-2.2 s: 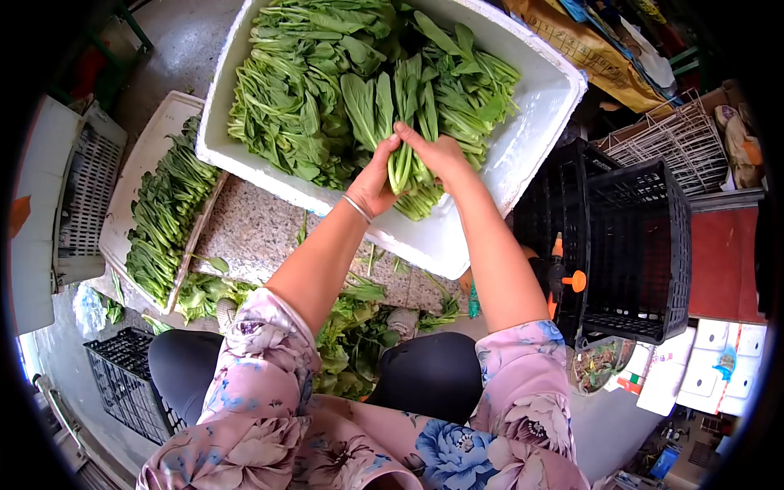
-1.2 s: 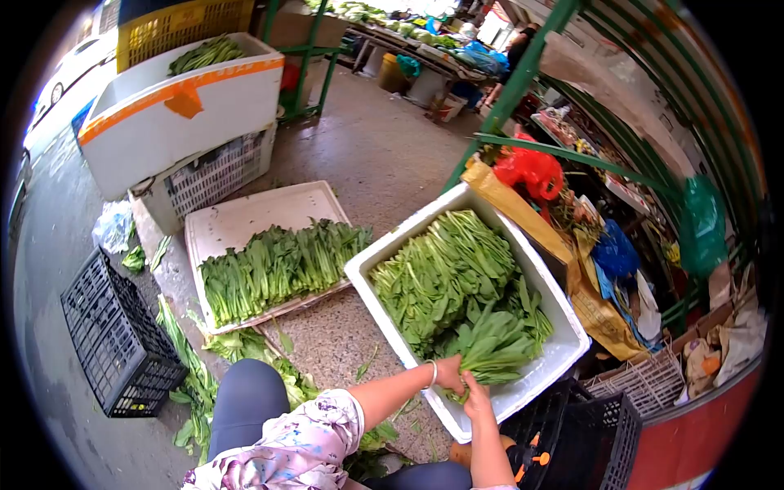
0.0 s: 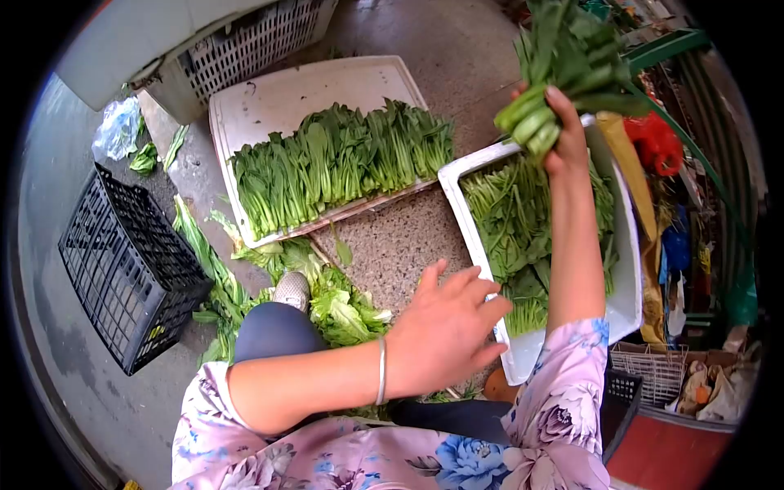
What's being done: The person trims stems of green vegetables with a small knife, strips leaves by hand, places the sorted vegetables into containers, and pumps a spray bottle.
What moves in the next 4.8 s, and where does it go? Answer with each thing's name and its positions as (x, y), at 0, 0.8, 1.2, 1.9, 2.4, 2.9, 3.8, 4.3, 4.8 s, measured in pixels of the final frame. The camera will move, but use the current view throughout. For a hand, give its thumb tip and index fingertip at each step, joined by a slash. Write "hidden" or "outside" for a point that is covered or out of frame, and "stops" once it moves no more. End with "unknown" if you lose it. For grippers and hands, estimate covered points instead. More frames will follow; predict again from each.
bunch of leafy greens: (557, 80) (419, 135) (421, 139) hidden hidden hidden hidden hidden hidden
small bunch of leafy greens: hidden hidden hidden hidden hidden hidden (505, 294) (483, 234) (382, 140)
left hand: (498, 340)/(506, 300) (447, 239)/(444, 205) (443, 230)/(440, 195) (454, 318)/(462, 273) (477, 376)/(484, 349) (490, 351)/(490, 324) (519, 308)/(524, 309) (473, 288)/(470, 245) (408, 236)/(362, 205)
right hand: (549, 89)/(526, 83) (406, 159)/(431, 152) (422, 103)/(431, 127) (427, 99)/(443, 104) (571, 309)/(573, 310) (575, 299)/(568, 302) (563, 382)/(573, 342) (471, 278)/(463, 253) (380, 149)/(410, 134)

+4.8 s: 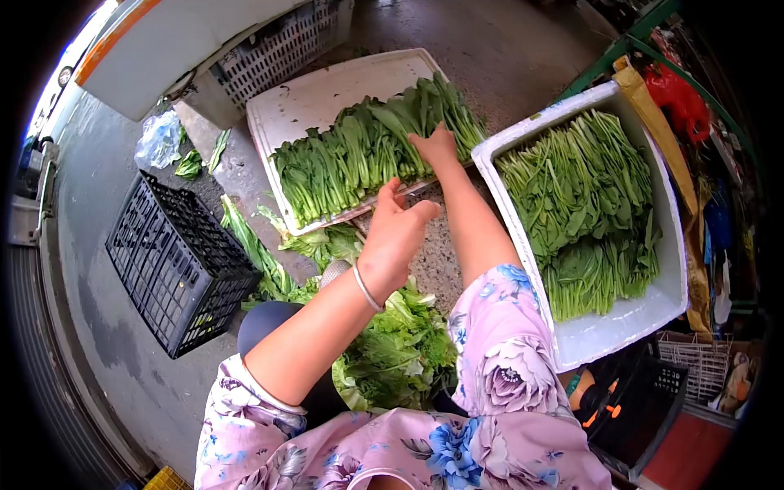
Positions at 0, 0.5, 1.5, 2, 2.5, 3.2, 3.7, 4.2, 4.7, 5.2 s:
bunch of thick-stemmed greens: hidden hidden hidden (584, 296) (587, 296) (589, 289) (578, 284) (599, 298) (603, 323) (579, 293)
left hand: (434, 205)/(392, 183) (462, 231)/(455, 216) (543, 282)/(538, 276) (574, 299)/(564, 296) (580, 285)/(570, 287) (586, 295)/(579, 302) (586, 285)/(580, 297) (593, 293)/(590, 300) (582, 312)/(593, 318) (555, 299)/(566, 297)
right hand: (412, 134)/(441, 118) (562, 263)/(561, 256) (588, 307)/(570, 307) (584, 302)/(567, 303) (596, 307)/(576, 305) (586, 301)/(573, 303) (578, 284)/(572, 290) (601, 303)/(596, 305) (593, 305)/(587, 306) (584, 332)/(578, 333)

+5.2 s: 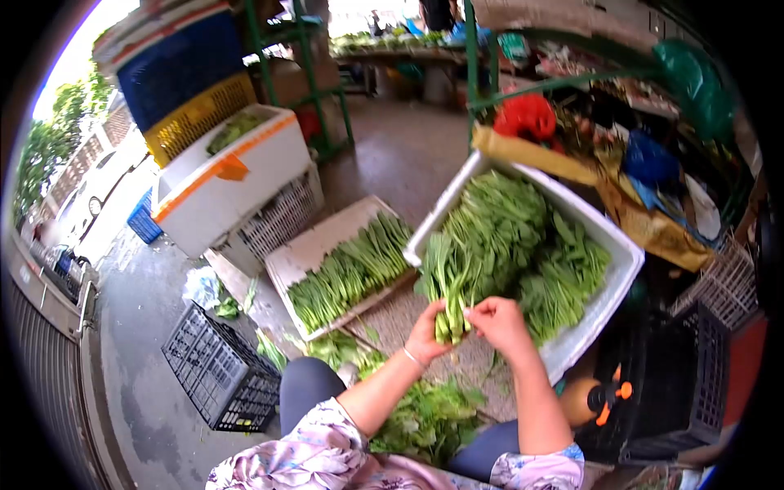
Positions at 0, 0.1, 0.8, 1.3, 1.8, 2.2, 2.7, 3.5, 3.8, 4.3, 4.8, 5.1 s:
bunch of thick-stemmed greens: (448, 288) (437, 288) (397, 291) (432, 330) (412, 332) (420, 333) (420, 336) (408, 413) (414, 426) (417, 392) (405, 364) (407, 361)
small green-handled knife: hidden (558, 388) (558, 388) (558, 388) (558, 388) (558, 388) (558, 388) (558, 388) (558, 388) (522, 385) (457, 375) (434, 368)
left hand: (441, 302)/(458, 301) (434, 299)/(449, 296) (405, 296)/(423, 294) (444, 341)/(459, 345) (420, 321)/(436, 323) (423, 320)/(443, 323) (445, 332)/(461, 334) (396, 407)/(420, 348) (396, 436)/(428, 427) (418, 403)/(443, 371) (421, 372)/(424, 335) (421, 370)/(427, 336)
right hand: (467, 311)/(472, 318) (460, 309)/(465, 314) (464, 338)/(480, 323) (453, 343)/(461, 320) (502, 337)/(486, 315) (503, 344)/(497, 321) (450, 337)/(477, 327) (412, 401)/(417, 391) (416, 415)/(415, 400) (556, 374)/(557, 383) (448, 372)/(453, 354) (427, 372)/(440, 342)

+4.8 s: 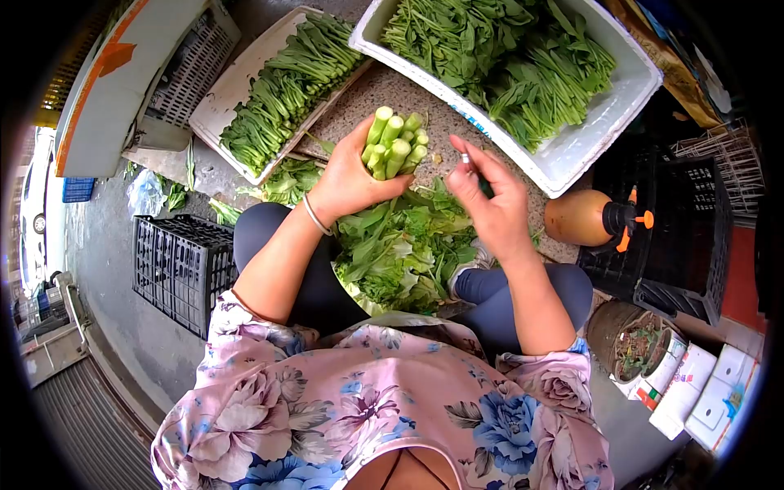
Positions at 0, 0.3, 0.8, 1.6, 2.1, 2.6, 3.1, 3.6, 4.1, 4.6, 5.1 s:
bunch of thick-stemmed greens: (386, 171) (389, 165) (376, 179) (380, 182) (387, 185) (394, 185) (394, 194) (390, 165) (395, 158) (402, 166) (303, 109)
small green-handled knife: (478, 178) (440, 168) (442, 143) (440, 155) (439, 169) (447, 151) (430, 162) (430, 159) (429, 142) (451, 143) (466, 131)
left hand: (412, 180)/(405, 123) (411, 177)/(409, 125) (394, 192)/(402, 143) (395, 205)/(412, 156) (398, 207)/(413, 152) (414, 201)/(425, 154) (405, 210)/(421, 171) (411, 174)/(405, 137) (411, 163)/(397, 125) (430, 172)/(428, 133) (329, 109)/(331, 76)
right hand: (456, 174)/(456, 145) (425, 177)/(435, 128) (444, 154)/(438, 133) (441, 164)/(430, 141) (432, 185)/(419, 145) (447, 160)/(436, 138) (431, 171)/(420, 151) (427, 173)/(423, 144) (430, 154)/(426, 138) (428, 141)/(442, 117) (455, 118)/(462, 103)

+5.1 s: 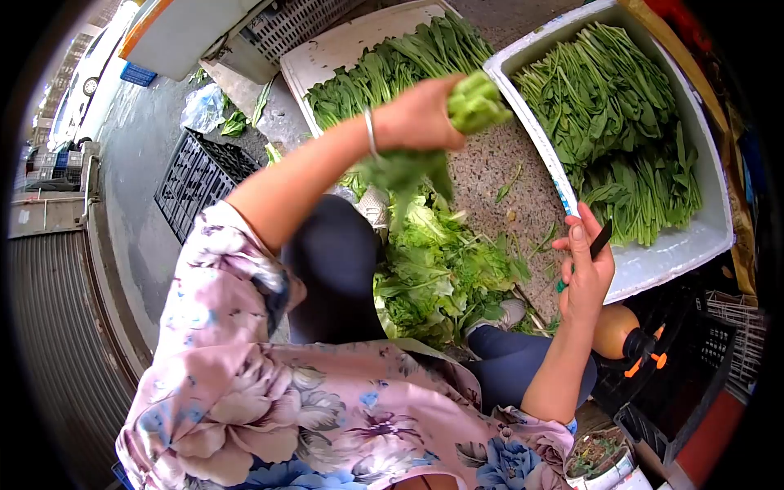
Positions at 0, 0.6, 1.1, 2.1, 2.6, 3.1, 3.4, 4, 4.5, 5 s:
bunch of thick-stemmed greens: (441, 132) (403, 68) (402, 63) (373, 78) (375, 74) (375, 74) (375, 74) hidden hidden hidden
small green-handled knife: (588, 255) (575, 252) (573, 257) (544, 238) (534, 242) (531, 239) (532, 245) (638, 333) (612, 315) hidden
left hand: (463, 143)/(476, 105) (389, 91)/(428, 71) (383, 93)/(426, 74) (376, 94)/(377, 98) (374, 93)/(371, 96) (393, 88)/(372, 92) (379, 85)/(370, 92) (468, 96)/(475, 91) (594, 202)/(590, 197) (591, 206)/(592, 196)
right hand: (578, 226)/(584, 207) (556, 224)/(562, 210) (553, 233)/(559, 221) (518, 222)/(525, 208) (509, 221)/(516, 208) (507, 223)/(514, 208) (508, 226)/(514, 210) (660, 313)/(648, 306) (622, 294)/(611, 304) (623, 242)/(621, 241)

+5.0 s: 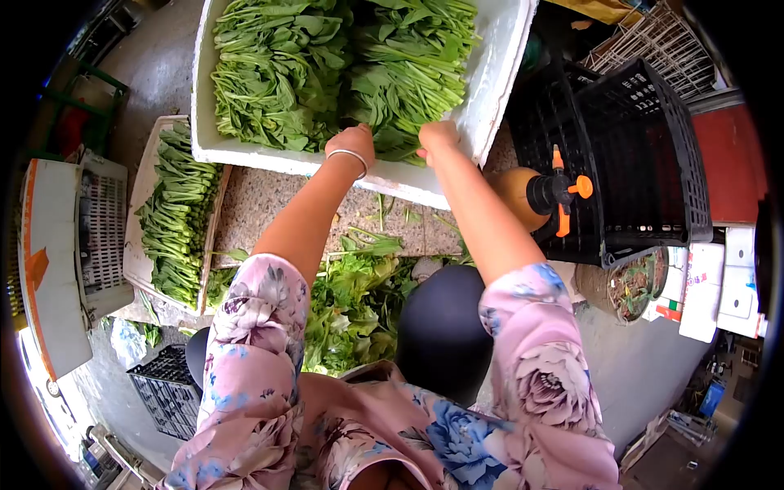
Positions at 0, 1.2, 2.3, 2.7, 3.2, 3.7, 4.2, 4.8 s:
few green vegetable stalks: hidden (284, 209) (219, 259) (220, 253) (234, 230) stops
handful of green vegetable stalks: hidden hidden hidden hidden (387, 141) (384, 143) (376, 139) (369, 144)
left hand: (361, 147)/(358, 134) (290, 195)/(300, 206) (246, 239)/(265, 250) (233, 241)/(249, 233) (244, 220)/(258, 215) (252, 218)/(266, 214) stops
right hand: (430, 130)/(433, 128) (372, 105)/(368, 99) (255, 292)/(246, 284) (434, 110)/(433, 111) (403, 144)/(409, 143) (403, 145)/(412, 147) (371, 157)/(394, 149) (377, 141)/(389, 144)

